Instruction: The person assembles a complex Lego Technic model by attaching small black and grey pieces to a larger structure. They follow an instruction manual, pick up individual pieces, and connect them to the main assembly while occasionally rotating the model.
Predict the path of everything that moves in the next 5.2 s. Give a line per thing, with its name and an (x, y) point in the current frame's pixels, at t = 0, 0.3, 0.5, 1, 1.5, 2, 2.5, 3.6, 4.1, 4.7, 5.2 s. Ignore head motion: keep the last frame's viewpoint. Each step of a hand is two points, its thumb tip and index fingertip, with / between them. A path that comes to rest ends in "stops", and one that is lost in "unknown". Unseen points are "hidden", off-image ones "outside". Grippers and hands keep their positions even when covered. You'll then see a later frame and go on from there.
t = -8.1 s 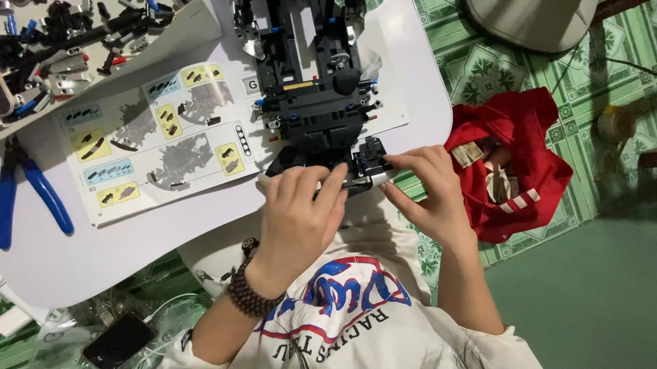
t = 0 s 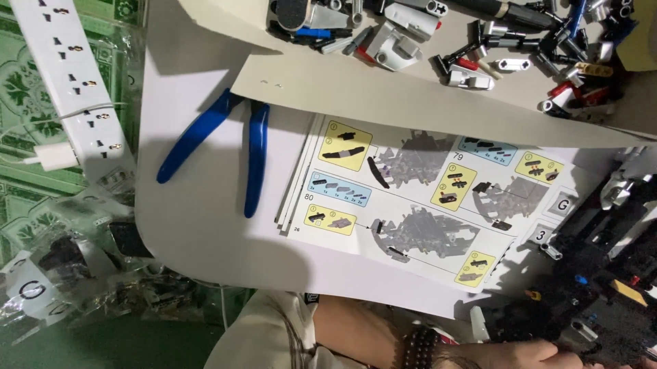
black and silver Lego corner subassembly: (489, 320) (489, 320) (489, 320) (489, 320) (489, 320) (531, 347) (521, 351) (528, 363) (519, 355) (523, 365) (520, 349)
left hand: outside outside outside (490, 355)/(502, 334) (489, 343)/(519, 323) outside/(550, 352) (539, 356)/(503, 360) (559, 353)/outside (542, 349)/(514, 363) (552, 367)/(515, 351) (538, 361)/(507, 354)

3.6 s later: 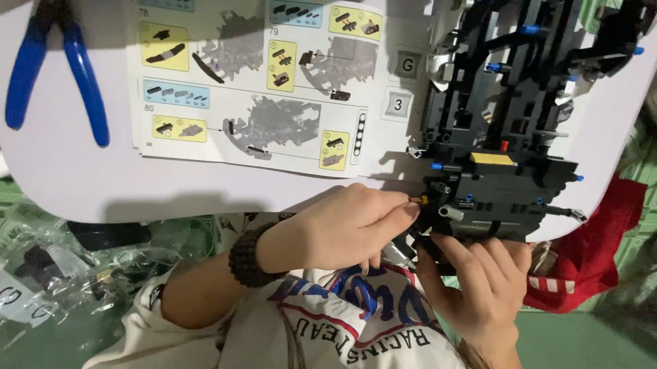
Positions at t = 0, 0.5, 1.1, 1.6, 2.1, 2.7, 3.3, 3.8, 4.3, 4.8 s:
black and silver Lego corner subassembly: (408, 238) (407, 237) (414, 247) (414, 235) (381, 234) (379, 293) (367, 286) (382, 288) (384, 280) (385, 282)
small red Lego pin: hidden hidden hidden hidden hidden hidden (398, 302) (389, 287) hidden hidden
short black Lego beam: hidden hidden hidden (435, 248) (422, 243) (419, 267) (415, 295) (403, 276) (399, 269) (394, 273)
left hand: (413, 211)/(385, 237) (408, 217)/(387, 238) (418, 231)/(396, 230) (414, 233)/(393, 237) (383, 226)/(357, 241) (378, 288)/(363, 293) (361, 253)/(366, 276) (377, 270)/(378, 282) (382, 274)/(362, 280) (376, 280)/(360, 284)
right hand: (422, 247)/(438, 235) (420, 245)/(435, 235) (422, 251)/(432, 236) (429, 241)/(434, 241) (414, 246)/(424, 235) (383, 303)/(391, 310) (404, 313)/(410, 321) (391, 297)/(398, 302) (386, 293)/(402, 303) (390, 290)/(407, 304)

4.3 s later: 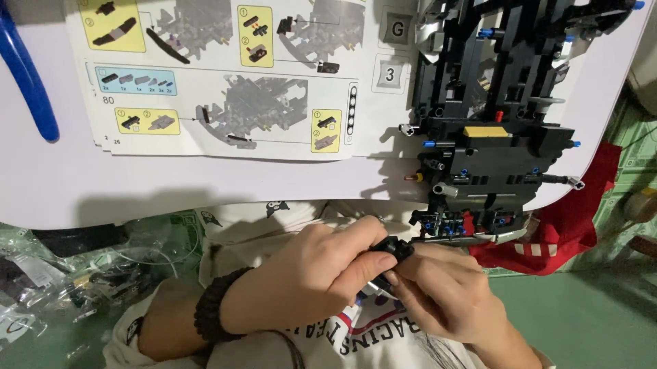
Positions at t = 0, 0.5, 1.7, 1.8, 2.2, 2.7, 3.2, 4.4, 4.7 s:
black and silver Lego corner subassembly: (386, 262) (387, 265) (345, 276) (354, 260) (300, 135) (292, 142) stops
small red Lego pin: hidden hidden (411, 307) (397, 298) (421, 267) (406, 220) hidden (403, 222) (406, 221)
left hand: (386, 258)/(365, 266) (379, 265)/(363, 270) (332, 250)/(328, 262) (355, 266)/(340, 260) (346, 150)/(297, 119) (396, 225)/(403, 218) (403, 207)/(395, 213) (404, 227)/(401, 215) (398, 227)/(401, 222)
right hand: (390, 276)/(407, 285) (394, 273)/(412, 286) (412, 310)/(409, 302) (400, 304)/(396, 288) (420, 269)/(426, 254) (423, 246)/(432, 236) (412, 242)/(443, 230) (413, 246)/(437, 226) (412, 246)/(437, 224)

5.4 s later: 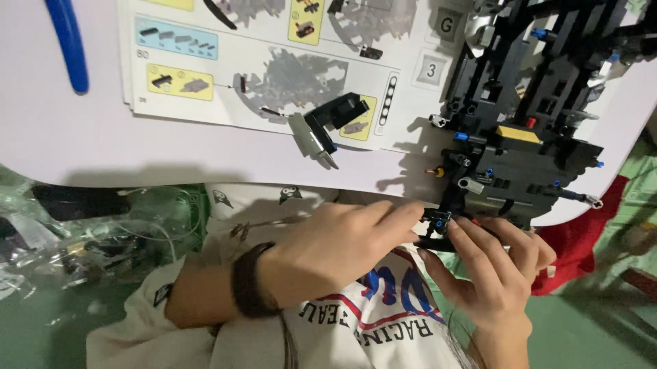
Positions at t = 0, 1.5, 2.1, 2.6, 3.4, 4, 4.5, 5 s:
black and silver Lego corner subassembly: (325, 127) (287, 244) (259, 181) (280, 165) (287, 184) (290, 198) (298, 214) (343, 262)
left hand: (405, 231)/(410, 211) (281, 242)/(260, 248) (217, 172)/(263, 134) (232, 152)/(275, 112) (262, 189)/(273, 147) (254, 200)/(286, 154) (307, 204)/(309, 175) (391, 230)/(369, 209)
right hand: (426, 246)/(452, 226) (302, 242)/(316, 240) (302, 222)/(303, 193) (307, 205)/(310, 171) (310, 195)/(303, 176) (319, 207)/(312, 191) (340, 255)/(350, 186) (400, 300)/(392, 220)

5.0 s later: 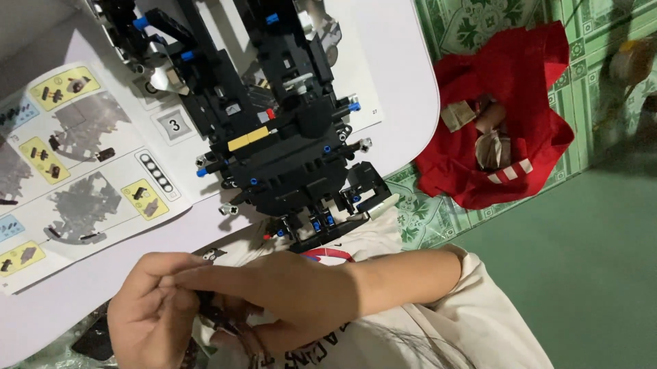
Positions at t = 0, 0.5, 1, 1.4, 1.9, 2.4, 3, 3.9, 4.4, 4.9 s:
black and silver Lego corner subassembly: (212, 318) (209, 292) (178, 293) (177, 289) (174, 294) (172, 279) (136, 277) (147, 270) (142, 263) (143, 266)
left hand: (187, 288)/(199, 266) (184, 326)/(166, 287) (175, 333)/(134, 307) (169, 338)/(128, 316) (164, 360)/(95, 302) (173, 331)/(129, 313) (147, 323)/(109, 317) (125, 309)/(92, 288) (111, 306)/(105, 279) (102, 312)/(105, 286)
right hand: (228, 341)/(182, 280) (237, 323)/(210, 242) (213, 319)/(199, 223) (224, 311)/(215, 278) (226, 305)/(221, 274) (210, 296)/(195, 269) (184, 298)/(144, 278) (196, 281)/(192, 259) stops

